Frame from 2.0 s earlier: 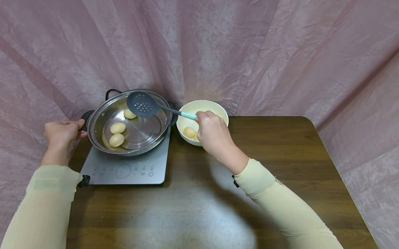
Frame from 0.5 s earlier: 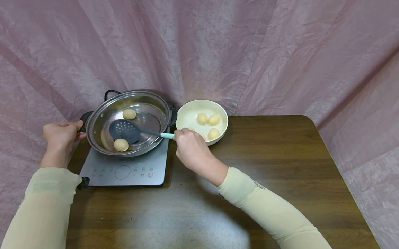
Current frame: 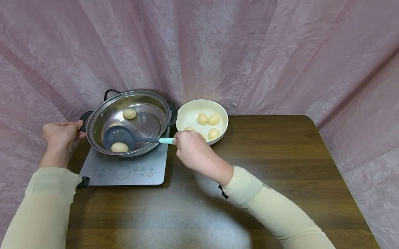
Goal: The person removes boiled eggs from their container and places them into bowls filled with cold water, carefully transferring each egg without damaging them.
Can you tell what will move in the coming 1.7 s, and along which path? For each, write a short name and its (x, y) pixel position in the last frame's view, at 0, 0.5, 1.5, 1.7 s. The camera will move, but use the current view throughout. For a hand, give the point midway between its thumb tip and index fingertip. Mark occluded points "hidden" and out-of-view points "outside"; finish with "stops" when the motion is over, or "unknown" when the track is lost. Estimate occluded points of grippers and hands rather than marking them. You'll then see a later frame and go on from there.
gray slotted spoon with mint handle: (142, 140) (144, 138) (158, 120) (160, 119)
pale boiled egg: (120, 147) (116, 144) (135, 120) (138, 118)
right hand: (176, 144) (179, 141) (194, 129) (196, 128)

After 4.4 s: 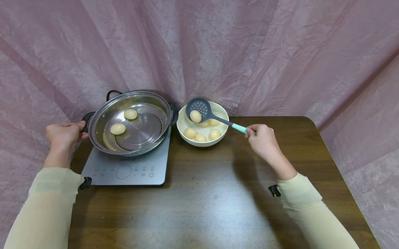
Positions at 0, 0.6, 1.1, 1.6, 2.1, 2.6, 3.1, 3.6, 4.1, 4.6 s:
gray slotted spoon with mint handle: (218, 119) (215, 122) (215, 121) (214, 120) (216, 115) (215, 114) (207, 102) (175, 100) (154, 118) (149, 122)
pale boiled egg: (196, 116) (192, 122) (192, 121) (190, 124) (188, 126) (188, 126) (188, 126) (188, 126) hidden hidden
right hand: (244, 130) (239, 133) (239, 130) (239, 130) (242, 127) (242, 127) (238, 118) (208, 113) (180, 125) (176, 131)

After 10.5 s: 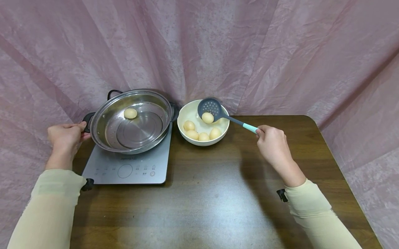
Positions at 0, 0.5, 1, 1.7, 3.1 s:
gray slotted spoon with mint handle: (229, 118) (227, 117) (225, 115) (224, 115) (173, 99)
pale boiled egg: (208, 118) (206, 117) (203, 117) (197, 128) (197, 128)
right hand: (255, 131) (252, 130) (250, 129) (248, 128) (200, 115)

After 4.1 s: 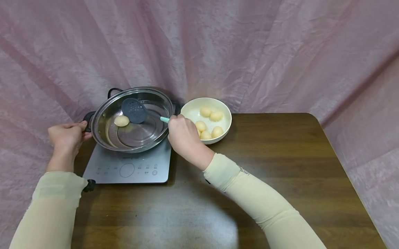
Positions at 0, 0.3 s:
gray slotted spoon with mint handle: (153, 115) (146, 125)
pale boiled egg: (122, 121) (116, 133)

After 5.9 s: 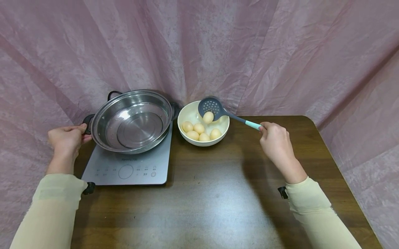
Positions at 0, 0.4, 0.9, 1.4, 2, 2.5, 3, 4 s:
gray slotted spoon with mint handle: (231, 116) (231, 115) (232, 111) (234, 112) (278, 127) (281, 138) (277, 140) (274, 144)
pale boiled egg: (208, 117) (209, 126) stops
right hand: (257, 128) (259, 127) (260, 125) (265, 131) (303, 150) (299, 159) (288, 162) (278, 169)

